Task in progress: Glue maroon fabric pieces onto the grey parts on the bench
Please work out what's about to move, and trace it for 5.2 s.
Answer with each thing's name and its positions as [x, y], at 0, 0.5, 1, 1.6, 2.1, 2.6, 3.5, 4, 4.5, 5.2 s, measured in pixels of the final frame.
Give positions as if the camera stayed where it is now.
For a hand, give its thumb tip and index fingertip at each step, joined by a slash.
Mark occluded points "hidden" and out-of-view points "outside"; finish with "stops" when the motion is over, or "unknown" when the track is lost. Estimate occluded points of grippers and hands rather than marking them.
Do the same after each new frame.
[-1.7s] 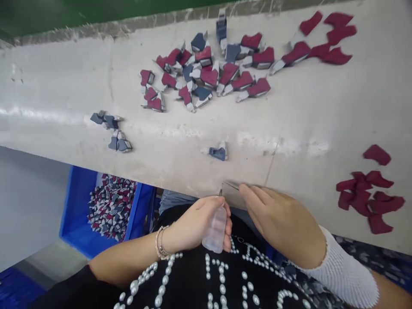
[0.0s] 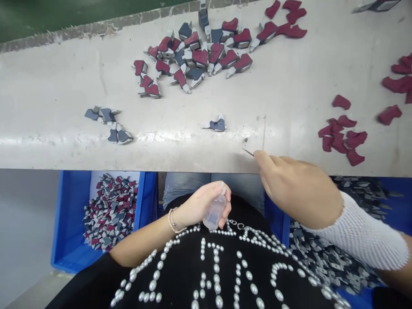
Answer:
clear plastic glue bottle: [215, 209] [218, 173] [226, 152] [228, 147] stops
knife with cream handle: [252, 154] [290, 121] [304, 127] [333, 138] [346, 165] [320, 176] [290, 177] [325, 181] [376, 188] [287, 199]
small needle nozzle tip: [245, 140] [245, 140] [261, 144] [295, 152] [301, 179] [285, 171] [271, 178] [276, 202] [270, 201] [264, 191]
left hand: [225, 185]/[228, 200] [228, 174]/[230, 177] [239, 159]/[242, 145] [296, 195]/[296, 170] [323, 189]/[302, 181] [301, 179]/[292, 176] [291, 183]/[275, 184] [284, 218]/[274, 212] [280, 210]/[282, 208] [284, 201]/[277, 196]
right hand: [265, 166]/[262, 166] [276, 128]/[277, 124] unknown

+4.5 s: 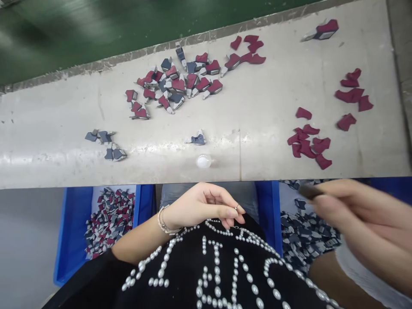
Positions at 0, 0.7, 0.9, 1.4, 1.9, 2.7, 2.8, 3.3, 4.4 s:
knife with cream handle: [313, 193] [248, 206] [247, 206] [243, 205] [242, 203] [242, 199] [243, 193] [242, 206] [313, 188]
small needle nozzle tip: [237, 208] [231, 199] [229, 197] [228, 199] [236, 202] [229, 194] [231, 197] [226, 199] [228, 200]
left hand: [239, 215]/[242, 213] [241, 208]/[237, 204] [239, 207]/[235, 202] [242, 216]/[228, 208] [238, 212]/[229, 203] [240, 216]/[237, 202] [240, 216]/[240, 199] [238, 206]/[234, 200] [236, 214]/[222, 201]
right hand: [302, 204]/[297, 205] [247, 206]/[255, 220] [245, 205]/[255, 220] [246, 204]/[251, 217] unknown

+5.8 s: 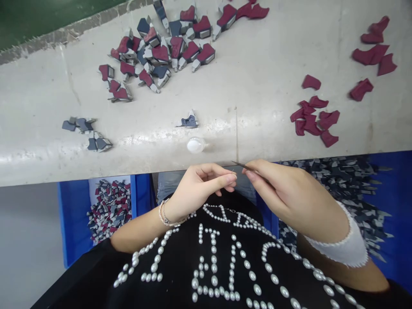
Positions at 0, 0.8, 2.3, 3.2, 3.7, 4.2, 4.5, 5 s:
clear plastic glue bottle: [196, 145] [196, 145] [196, 145] hidden hidden [190, 139] [192, 138] [194, 146]
knife with cream handle: [245, 167] [241, 123] stops
small needle nozzle tip: [233, 178] [221, 167] [182, 150] hidden hidden hidden hidden [190, 140]
left hand: [235, 178]/[235, 181] [219, 173]/[225, 178] [189, 182]/[183, 162] unknown
right hand: [248, 174]/[244, 179] [229, 176]/[222, 165] [183, 154]/[187, 152] unknown

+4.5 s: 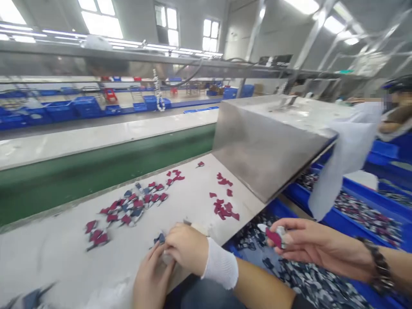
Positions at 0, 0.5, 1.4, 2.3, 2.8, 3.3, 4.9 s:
clear plastic glue bottle: [165, 257] [169, 262] [173, 264] [178, 259] [207, 245] [195, 220] hidden
small needle nozzle tip: hidden [166, 254] [176, 262] [181, 255] [186, 241] [175, 231] hidden
left hand: [171, 263]/[168, 251] [173, 259]/[168, 251] [120, 298]/[105, 266] [154, 300]/[144, 253] outside/[107, 268] [163, 247]/[160, 242] unknown
right hand: [208, 256]/[209, 250] [169, 252]/[171, 257] [169, 276]/[163, 254] [167, 272]/[170, 262] [201, 256]/[200, 239] [189, 224]/[186, 220] unknown

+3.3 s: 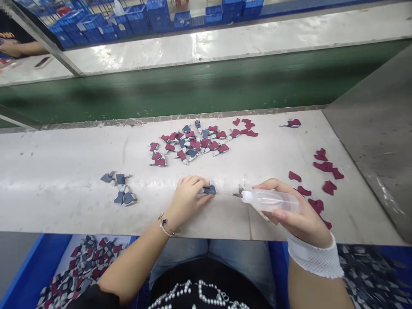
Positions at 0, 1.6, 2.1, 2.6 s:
clear plastic glue bottle: [273, 201] hidden hidden [200, 206]

